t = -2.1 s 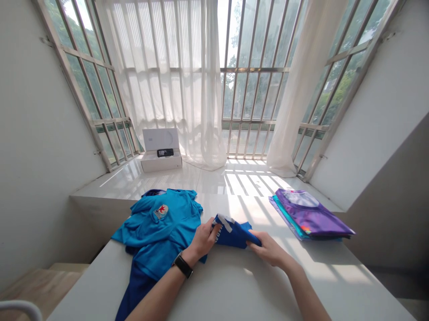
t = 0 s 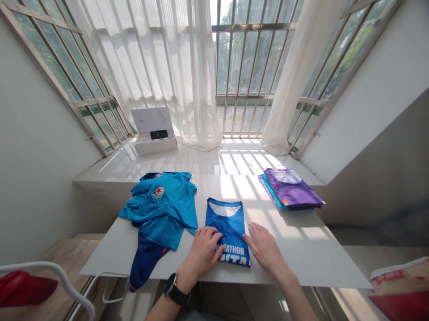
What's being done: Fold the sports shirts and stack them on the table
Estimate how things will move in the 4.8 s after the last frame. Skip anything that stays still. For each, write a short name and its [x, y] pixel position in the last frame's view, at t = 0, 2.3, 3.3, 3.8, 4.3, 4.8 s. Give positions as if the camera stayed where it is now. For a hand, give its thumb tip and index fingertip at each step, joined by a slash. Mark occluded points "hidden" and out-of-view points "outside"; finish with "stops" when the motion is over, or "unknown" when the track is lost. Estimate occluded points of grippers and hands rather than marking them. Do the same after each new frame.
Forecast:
royal blue shirt with white lettering: [226, 234] [260, 252] [280, 157] [293, 184] [295, 184] [297, 184]
left hand: [223, 246]/[224, 236] [248, 279]/[251, 248] [222, 223]/[225, 220] [222, 224]/[226, 223] [222, 226]/[226, 223] [221, 228]/[225, 224]
right hand: [244, 234]/[245, 225] [273, 251]/[278, 255] [294, 144]/[296, 147] [309, 183]/[309, 185] unknown

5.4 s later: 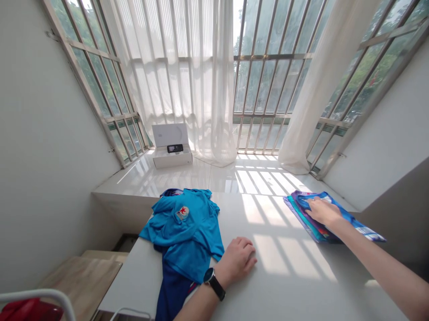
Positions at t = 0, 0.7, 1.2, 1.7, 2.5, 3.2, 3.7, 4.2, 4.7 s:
left hand: [257, 262]/[257, 256] [257, 262]/[257, 255] [255, 261]/[258, 255] [255, 262]/[259, 254] [256, 263]/[259, 255] [254, 258]/[259, 255] [254, 259]/[259, 253] [253, 252]/[257, 248] [203, 266]/[205, 257]
right hand: [308, 209]/[310, 209] [303, 204]/[308, 200] [334, 234]/[335, 225] [339, 231]/[338, 230] [332, 227]/[354, 219] [357, 224]/[379, 231] [348, 228]/[375, 236] [336, 231]/[334, 213] [254, 235]/[250, 239]

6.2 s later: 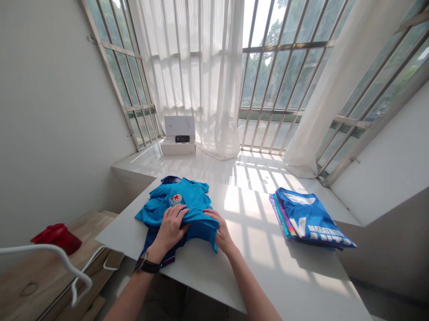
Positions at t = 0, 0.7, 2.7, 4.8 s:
turquoise Dalian marathon shirt: [181, 210] [178, 212] [243, 269] [219, 250]
left hand: [188, 222]/[191, 211] [185, 234]/[192, 231] [181, 221]/[189, 202] unknown
right hand: [206, 222]/[201, 216] [209, 215]/[211, 210] [224, 219]/[218, 221] [328, 213]/[321, 200]

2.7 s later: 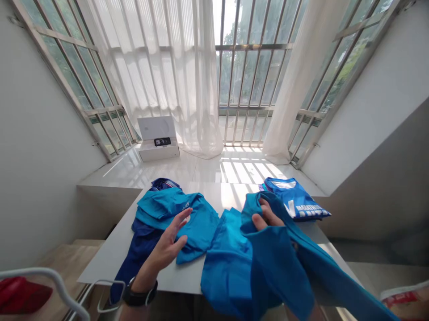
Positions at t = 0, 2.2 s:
turquoise Dalian marathon shirt: [261, 263] [239, 251]
right hand: [235, 220]/[228, 222] [328, 197]/[317, 186]

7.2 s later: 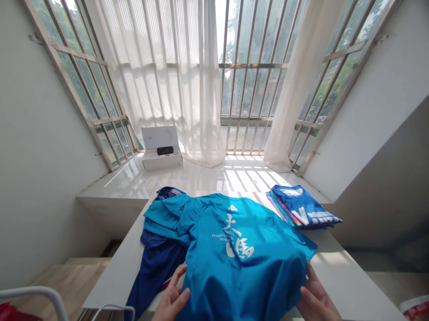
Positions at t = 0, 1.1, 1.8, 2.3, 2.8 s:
turquoise Dalian marathon shirt: [238, 250] [236, 267] [235, 252] [243, 247] [242, 244]
left hand: [186, 290]/[192, 263] [234, 217]/[236, 217] [237, 214]/[235, 204] [260, 212]/[262, 205] [255, 203]/[256, 203]
right hand: [305, 280]/[298, 254] [300, 255]/[305, 252] [281, 211]/[284, 214] [281, 202]/[283, 198] [257, 204]/[259, 195]

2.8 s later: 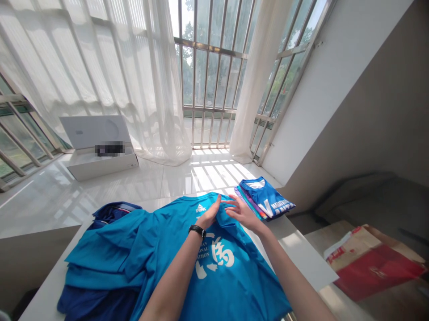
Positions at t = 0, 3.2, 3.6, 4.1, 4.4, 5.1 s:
turquoise Dalian marathon shirt: [214, 257] [209, 267] [209, 264] [213, 257] [214, 261] [206, 270]
left hand: [225, 205]/[226, 202] [204, 207]/[205, 201] [202, 207]/[200, 202] [203, 204]/[201, 197] [204, 204]/[201, 195] [129, 250]/[127, 248]
right hand: [228, 209]/[228, 196] [295, 306]/[296, 308] [229, 207]/[228, 203] [232, 193]/[232, 194] [229, 202]/[228, 195] [215, 215]/[216, 205]

